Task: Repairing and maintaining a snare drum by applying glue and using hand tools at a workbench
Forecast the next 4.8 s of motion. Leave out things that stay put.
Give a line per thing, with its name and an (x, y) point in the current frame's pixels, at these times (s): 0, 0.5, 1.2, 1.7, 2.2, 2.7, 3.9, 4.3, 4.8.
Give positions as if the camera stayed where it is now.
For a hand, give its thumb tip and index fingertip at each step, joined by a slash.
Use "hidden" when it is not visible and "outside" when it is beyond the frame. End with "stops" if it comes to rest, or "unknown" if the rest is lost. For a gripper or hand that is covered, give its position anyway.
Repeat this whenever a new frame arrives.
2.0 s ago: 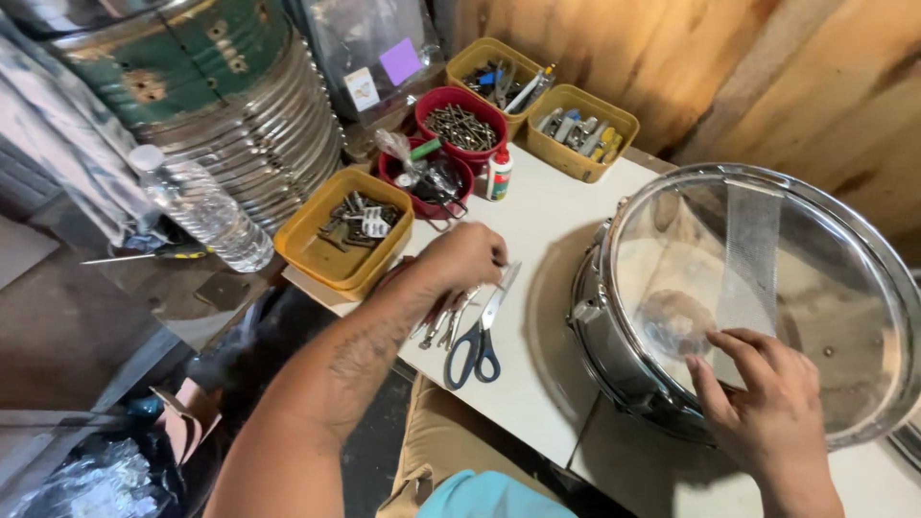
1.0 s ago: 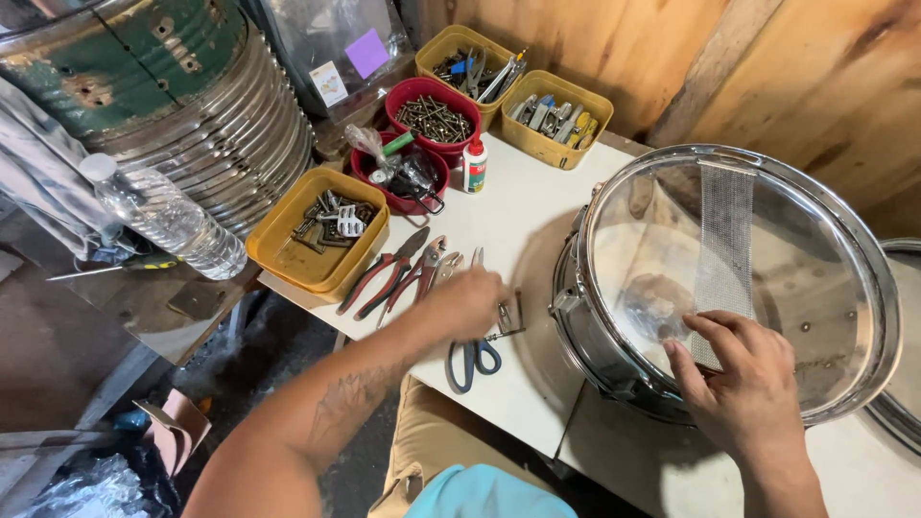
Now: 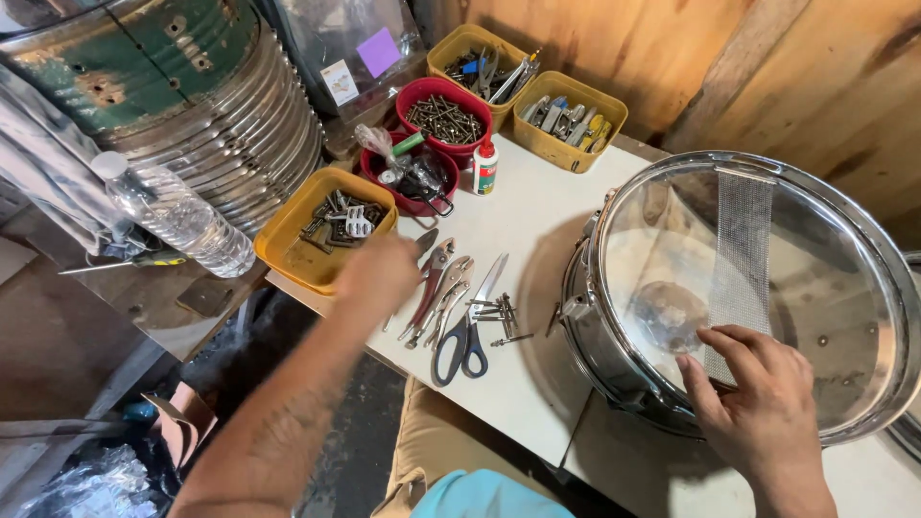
left hand: (396, 277)/(414, 276) (303, 256)/(295, 254) (305, 258)/(312, 251) (301, 257)/(304, 249) (473, 323)/(482, 318) (532, 333)/(534, 328) (506, 317)/(502, 325) (527, 316)/(520, 319) (522, 318)/(516, 318)

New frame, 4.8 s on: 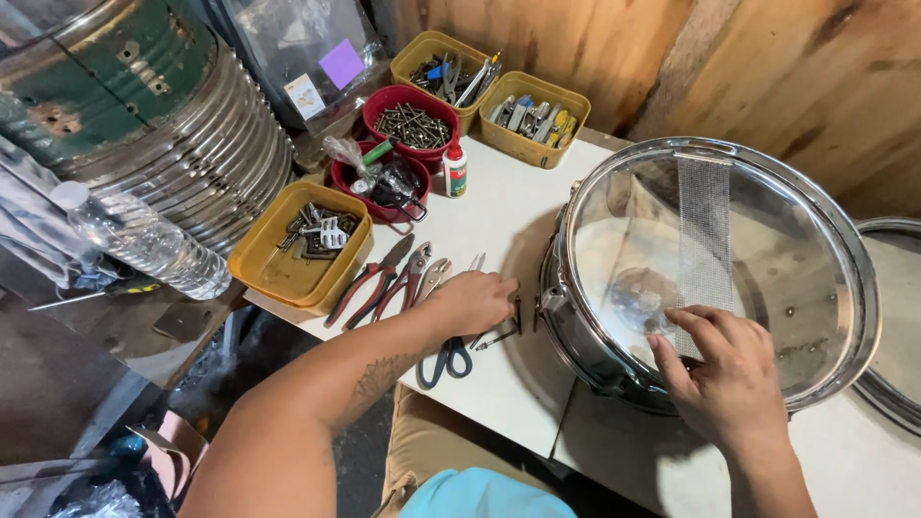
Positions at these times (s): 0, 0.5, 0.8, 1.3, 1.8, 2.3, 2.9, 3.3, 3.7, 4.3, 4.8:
bunch of short silver bolts: (471, 310) (471, 310) (483, 317) (485, 315) (482, 325) (480, 318) (478, 309) stops
long metal tension rod: (497, 338) (497, 338) (497, 338) (497, 338) (497, 338) (497, 338) (505, 312) stops
left hand: (499, 313)/(493, 314) (468, 271)/(475, 271) (462, 306)/(456, 318) (455, 304)/(461, 309) (468, 307)/(465, 312) (487, 309)/(471, 325) (494, 331)/(506, 323) (404, 231)/(412, 229) (238, 247)/(218, 276) (264, 282)/(263, 284) (263, 302)/(258, 304)

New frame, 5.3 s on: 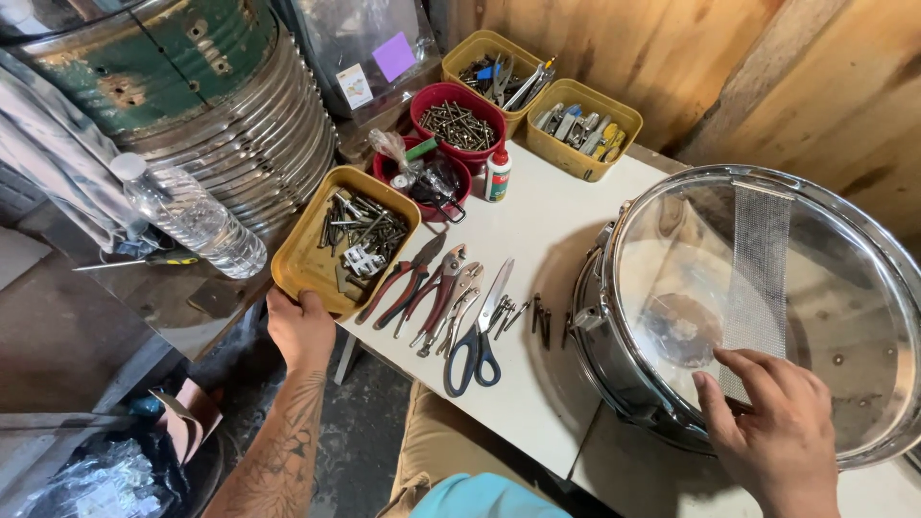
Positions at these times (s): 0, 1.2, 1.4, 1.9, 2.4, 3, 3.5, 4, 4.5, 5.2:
yellow plastic tub of bolts with white parts: (347, 240) (353, 221) stops
scissors with dark blue handles: (479, 329) (479, 329) (479, 329) (491, 331) (483, 330) (503, 330) (362, 212) (348, 200) (347, 199) (355, 196)
left hand: (300, 294)/(294, 296) (314, 240)/(302, 258) (326, 247)/(262, 238) (506, 376)/(494, 348) (474, 381)/(444, 363) (461, 366)/(453, 361) (331, 269)/(320, 273) (319, 244)/(311, 245) (325, 245)/(310, 251) (357, 246)/(394, 224)

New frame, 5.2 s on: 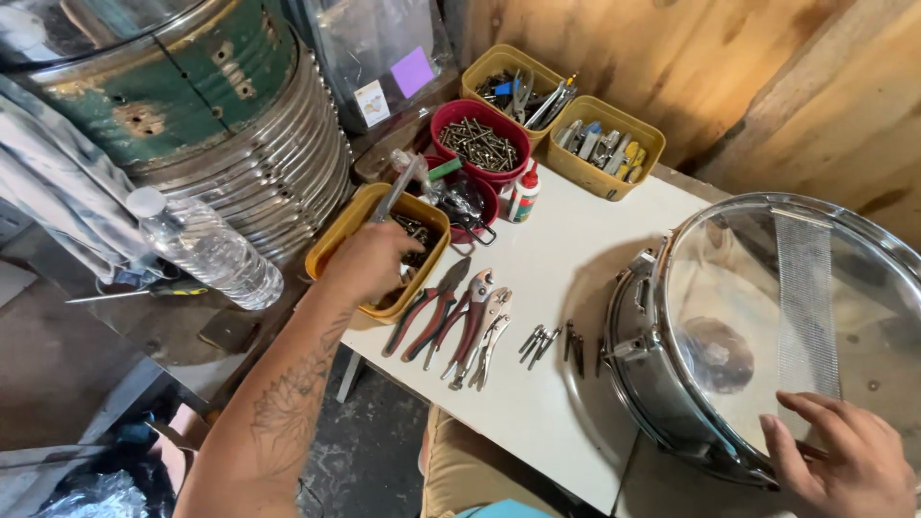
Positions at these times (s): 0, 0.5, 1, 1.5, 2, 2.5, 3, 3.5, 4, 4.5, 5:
left hand: (386, 279)/(422, 253) (377, 282)/(383, 272) (391, 267)/(386, 263) (424, 178)/(420, 171) (523, 102)/(540, 90) (522, 106)/(538, 85) (525, 112)/(544, 105) (510, 101)/(520, 80) (538, 103)/(541, 108) (474, 107)/(480, 110) (500, 168)/(499, 160)
right hand: (764, 418)/(784, 397) (767, 416)/(781, 399) (756, 417)/(775, 398) (752, 420)/(769, 397) (747, 423)/(767, 405) (737, 442)/(757, 411) (734, 458)/(733, 432) (735, 459)/(746, 423) (741, 444)/(757, 415) (744, 430)/(763, 408) (743, 431)/(765, 409)

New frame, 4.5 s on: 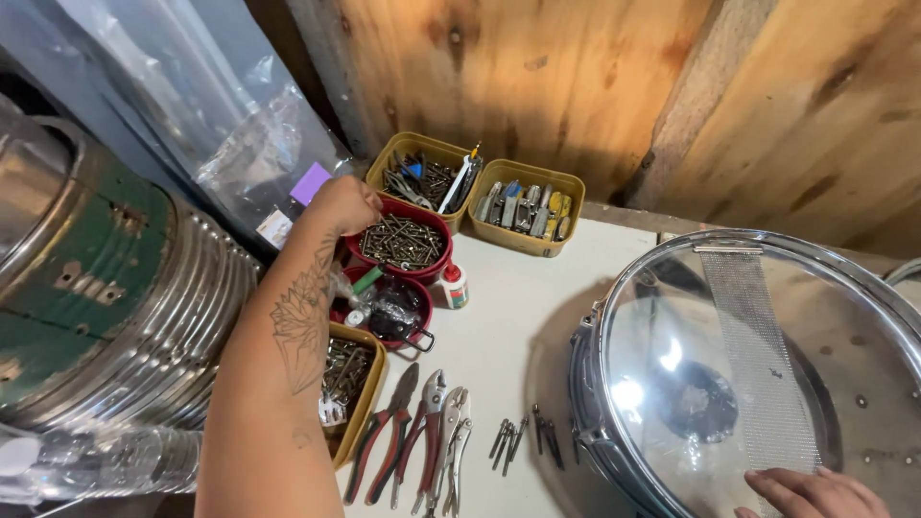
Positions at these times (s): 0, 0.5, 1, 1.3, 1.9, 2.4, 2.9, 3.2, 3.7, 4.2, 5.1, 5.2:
left hand: (373, 218)/(383, 218) (408, 281)/(408, 270) (355, 295)/(365, 281) (384, 306)/(417, 302) (385, 319)/(410, 324) (395, 322)/(402, 321) (405, 328)/(403, 325) (419, 300)/(415, 294) outside (533, 432)/(533, 411) (535, 439)/(537, 411) (541, 439)/(541, 410)
right hand: (739, 500)/(752, 468) (739, 500)/(755, 467) (738, 495)/(752, 463) (736, 496)/(751, 465) (731, 497)/(747, 468) (730, 501)/(746, 476) (736, 509)/(749, 481) (739, 510)/(753, 481) (786, 509)/(785, 487) (829, 483)/(821, 465) (845, 481)/(834, 461) (888, 486)/(865, 462)

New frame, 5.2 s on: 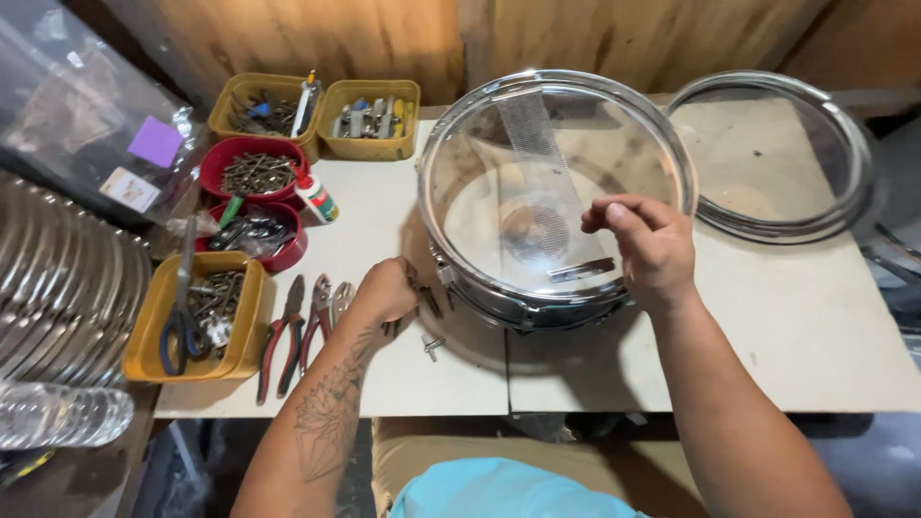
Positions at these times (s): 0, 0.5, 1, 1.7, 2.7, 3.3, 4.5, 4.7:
long metal tension rod: (426, 299) (420, 293) (394, 321) (485, 315) (537, 310) (529, 309) (517, 328) (516, 324)
left hand: (414, 297)/(414, 278) (414, 292)/(416, 273) (397, 285)/(400, 265) (472, 307)/(468, 286) (535, 303)/(540, 300) (522, 311)/(519, 302) (533, 327)/(519, 322) (529, 320)/(516, 325)
right hand: (609, 206)/(598, 199) (743, 257)/(722, 245) (705, 288)/(705, 278) (631, 328)/(633, 321) (635, 335)/(633, 327) (633, 334)/(632, 326) (570, 346)/(581, 355) (572, 349)/(583, 359)

